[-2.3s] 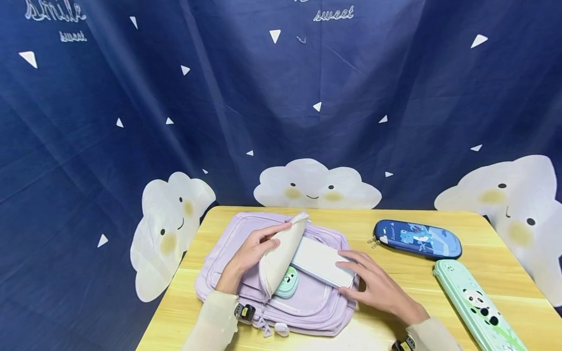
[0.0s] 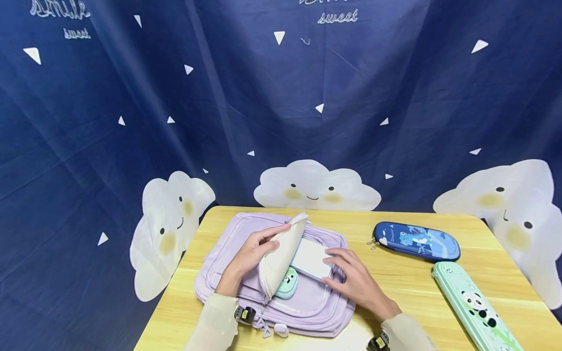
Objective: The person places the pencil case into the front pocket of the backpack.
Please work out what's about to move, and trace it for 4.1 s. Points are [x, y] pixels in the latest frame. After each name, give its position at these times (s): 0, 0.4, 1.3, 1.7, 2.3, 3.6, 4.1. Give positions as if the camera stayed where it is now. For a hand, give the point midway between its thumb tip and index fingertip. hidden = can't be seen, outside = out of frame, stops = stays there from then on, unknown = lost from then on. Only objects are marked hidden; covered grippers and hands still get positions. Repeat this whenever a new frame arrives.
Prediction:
white rectangular pencil case: [312, 259] [309, 259] [304, 257] stops
right hand: [322, 273] [318, 272] [309, 268] [307, 267] [302, 266] [301, 263] [318, 265]

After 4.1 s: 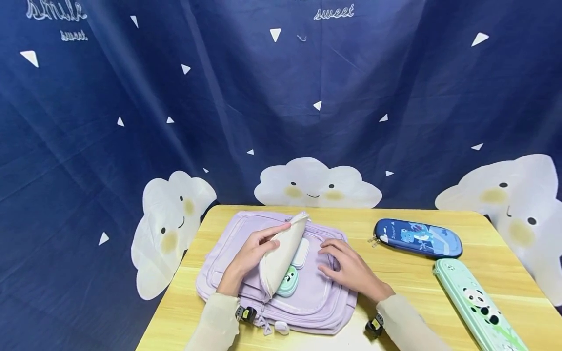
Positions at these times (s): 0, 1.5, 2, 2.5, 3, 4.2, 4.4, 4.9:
right hand: [318, 263] [372, 263] [389, 267] [410, 271] [430, 269] [457, 280] stops

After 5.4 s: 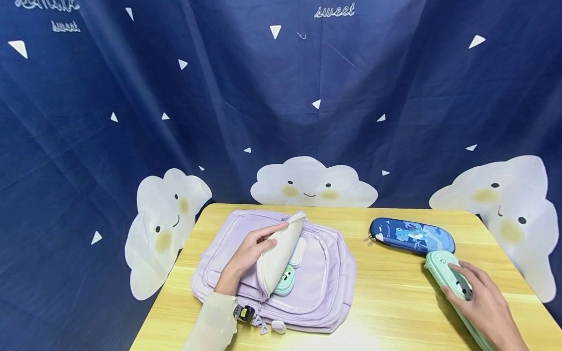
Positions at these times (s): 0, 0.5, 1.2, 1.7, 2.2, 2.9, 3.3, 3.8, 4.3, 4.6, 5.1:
mint green panda pencil case: [462, 298] [432, 289] [394, 280] [396, 280] [396, 281] [396, 280] [396, 278] [396, 279] [399, 281] stops
right hand: [448, 276] [414, 272] [375, 271] [375, 270] [375, 272] [382, 276] [393, 282] [403, 288] [410, 293] [412, 292] [415, 292]

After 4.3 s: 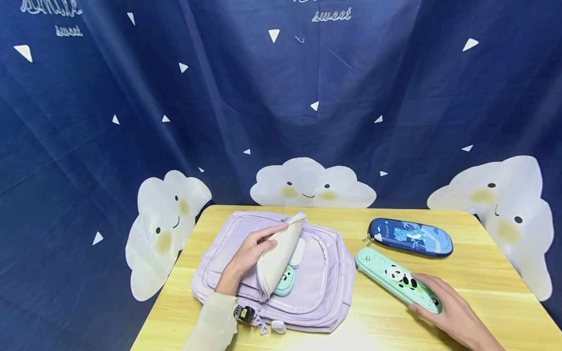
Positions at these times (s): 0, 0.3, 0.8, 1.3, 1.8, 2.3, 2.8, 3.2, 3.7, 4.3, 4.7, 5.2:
mint green panda pencil case: [398, 280] [399, 280] [400, 280] [404, 274] [394, 266] [386, 259] [378, 254] [370, 252] [357, 250] [342, 250] [336, 249] [330, 247]
right hand: [409, 292] [411, 292] [413, 291] [419, 286] [410, 276] [401, 268] [393, 264] [385, 262] [372, 257] [358, 256] [351, 256] [346, 253]

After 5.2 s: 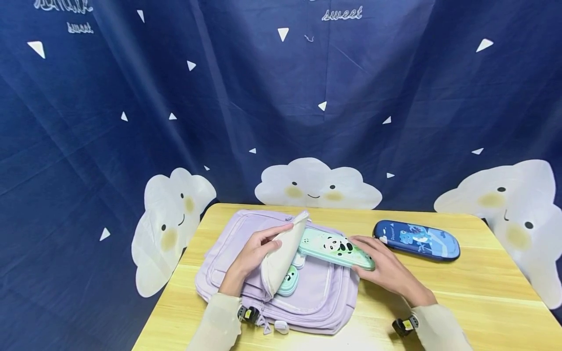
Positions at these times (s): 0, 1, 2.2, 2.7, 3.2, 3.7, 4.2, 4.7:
mint green panda pencil case: [335, 249] [322, 246] [319, 247] [319, 246] [318, 246] [315, 245] [312, 245] [309, 245]
right hand: [350, 254] [337, 249] [344, 255] [348, 256] [347, 256] [339, 252] [326, 250] [316, 249]

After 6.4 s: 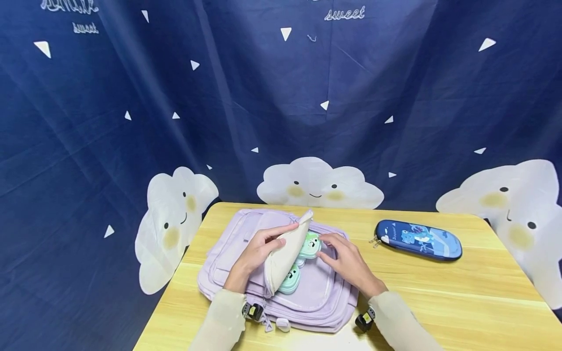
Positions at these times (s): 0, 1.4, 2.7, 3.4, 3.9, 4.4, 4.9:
right hand: [316, 248] [314, 249] [359, 250] [381, 249] [398, 249] [407, 247] [415, 247]

